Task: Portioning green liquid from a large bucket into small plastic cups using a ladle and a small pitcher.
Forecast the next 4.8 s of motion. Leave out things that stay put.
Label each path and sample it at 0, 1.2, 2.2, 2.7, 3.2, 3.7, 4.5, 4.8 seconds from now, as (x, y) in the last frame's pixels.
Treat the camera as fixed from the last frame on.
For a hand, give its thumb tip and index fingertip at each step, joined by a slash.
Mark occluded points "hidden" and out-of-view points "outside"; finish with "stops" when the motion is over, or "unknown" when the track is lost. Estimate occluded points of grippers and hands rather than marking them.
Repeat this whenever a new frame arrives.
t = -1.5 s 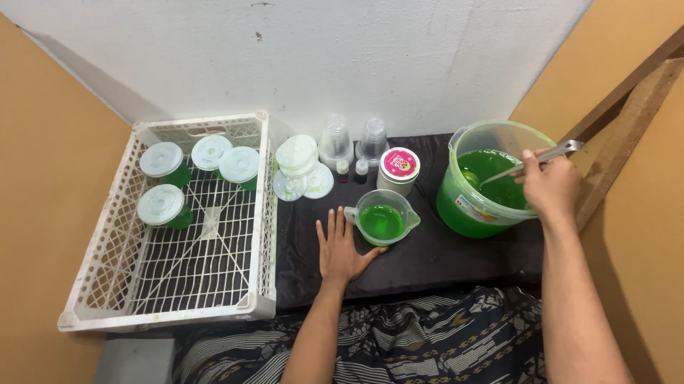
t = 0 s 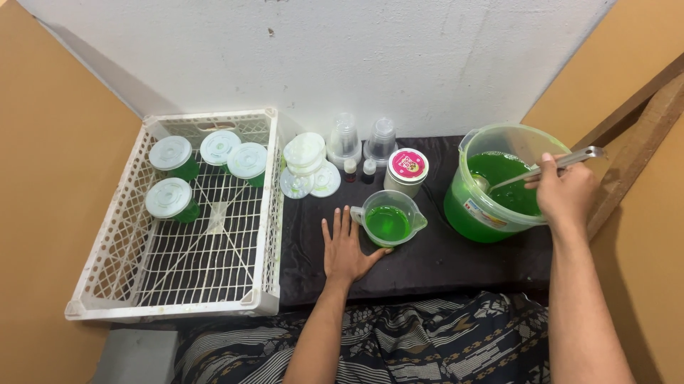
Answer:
metal ladle: (529, 174) (543, 164) (532, 176) (535, 177) (544, 167) (533, 176) (532, 176) (540, 177)
right hand: (547, 160)/(542, 165) (570, 154)/(566, 156) (527, 171)/(527, 180) (543, 169)/(545, 177) (567, 158)/(564, 160) (562, 158)/(557, 164) (559, 158)/(556, 162) (574, 158)/(567, 163)

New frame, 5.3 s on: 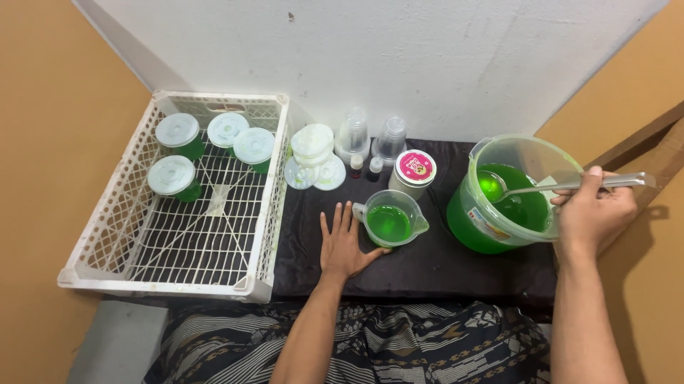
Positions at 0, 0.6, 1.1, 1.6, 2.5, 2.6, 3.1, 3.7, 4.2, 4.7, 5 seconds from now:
metal ladle: (556, 187) (574, 170) (495, 180) (432, 209) (430, 226) stops
right hand: (597, 171)/(592, 177) (650, 151)/(638, 158) (538, 160)/(538, 161) (463, 196)/(462, 196) (455, 216)/(453, 218) (454, 217)/(452, 219) (449, 221)/(449, 223) (445, 222)/(446, 223) stops

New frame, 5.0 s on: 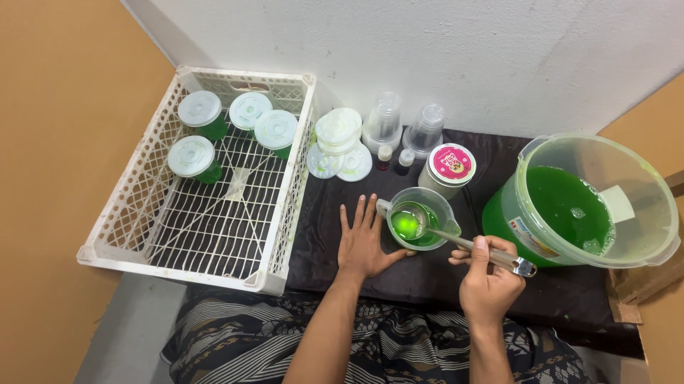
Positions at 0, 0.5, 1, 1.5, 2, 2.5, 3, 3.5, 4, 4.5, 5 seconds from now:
metal ladle: (460, 241) (460, 241) (460, 241) (459, 242) (458, 242) (458, 242) (456, 243) (447, 236) (552, 238) (617, 193) (604, 197)
right hand: (477, 240)/(477, 240) (476, 241)/(476, 241) (477, 241)/(476, 242) (474, 242)/(476, 241) (472, 243)/(475, 242) (471, 245)/(474, 243) (466, 246)/(468, 244) (452, 259)/(449, 248) (621, 248)/(615, 252) (683, 179)/(666, 180) (644, 184)/(622, 190)

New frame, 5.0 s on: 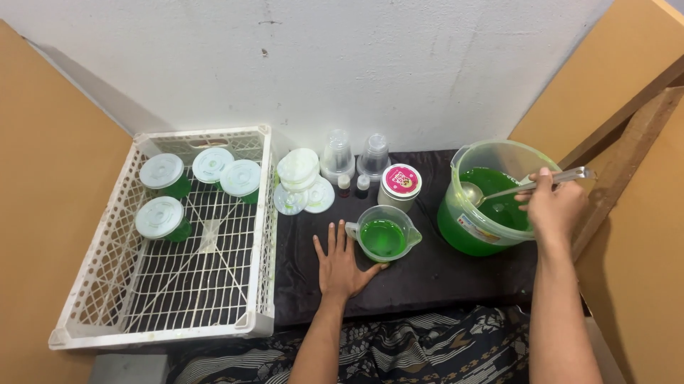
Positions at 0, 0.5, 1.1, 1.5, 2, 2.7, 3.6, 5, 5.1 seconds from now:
right hand: (545, 173)/(532, 181) (528, 181)/(527, 200) (557, 173)/(550, 175) (554, 171)/(546, 177) (523, 182)/(525, 194) (550, 173)/(545, 173) (525, 179)/(524, 188) (546, 177)/(537, 182) (542, 177)/(535, 182)

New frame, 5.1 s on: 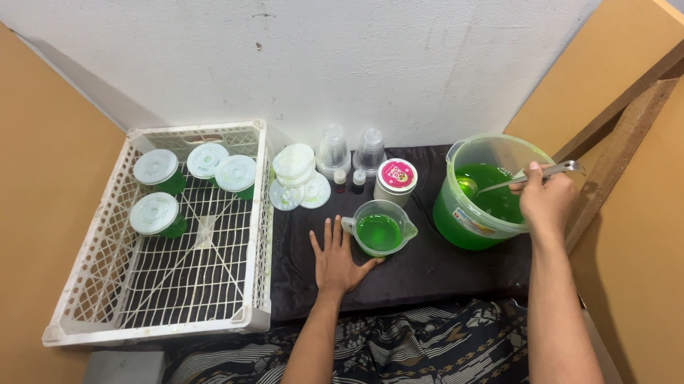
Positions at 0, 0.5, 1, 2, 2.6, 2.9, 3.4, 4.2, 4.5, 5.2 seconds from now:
metal ladle: (513, 180) (517, 177) (517, 174) (515, 179) (520, 178) (529, 178) (534, 176) (537, 163) (491, 185) (418, 228)
right hand: (535, 168)/(528, 173) (515, 177)/(523, 191) (537, 167)/(533, 166) (536, 167)/(532, 170) (555, 164)/(550, 168) (568, 165)/(566, 170) (574, 165)/(573, 168) (597, 145)/(593, 153) (532, 165)/(533, 168) (440, 211)/(438, 219)

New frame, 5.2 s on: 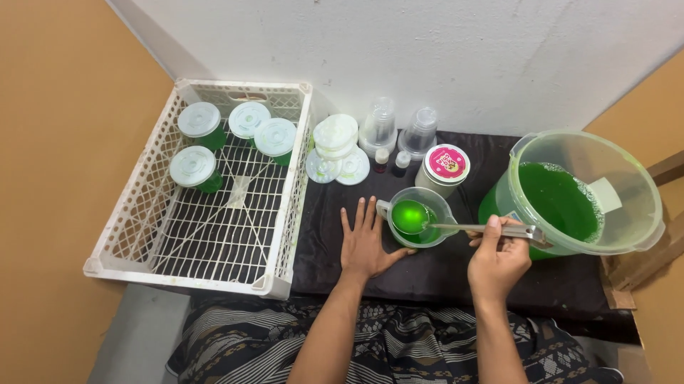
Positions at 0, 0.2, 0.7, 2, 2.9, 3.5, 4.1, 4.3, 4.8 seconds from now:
metal ladle: (465, 227) (463, 229) (459, 233) (459, 236) (458, 236) stops
right hand: (495, 212)/(491, 221) (492, 216)/(487, 223) (489, 226)/(483, 232) (483, 234)/(480, 235) (482, 237)/(479, 237) (480, 238)/(476, 239) (478, 239)/(473, 241) stops

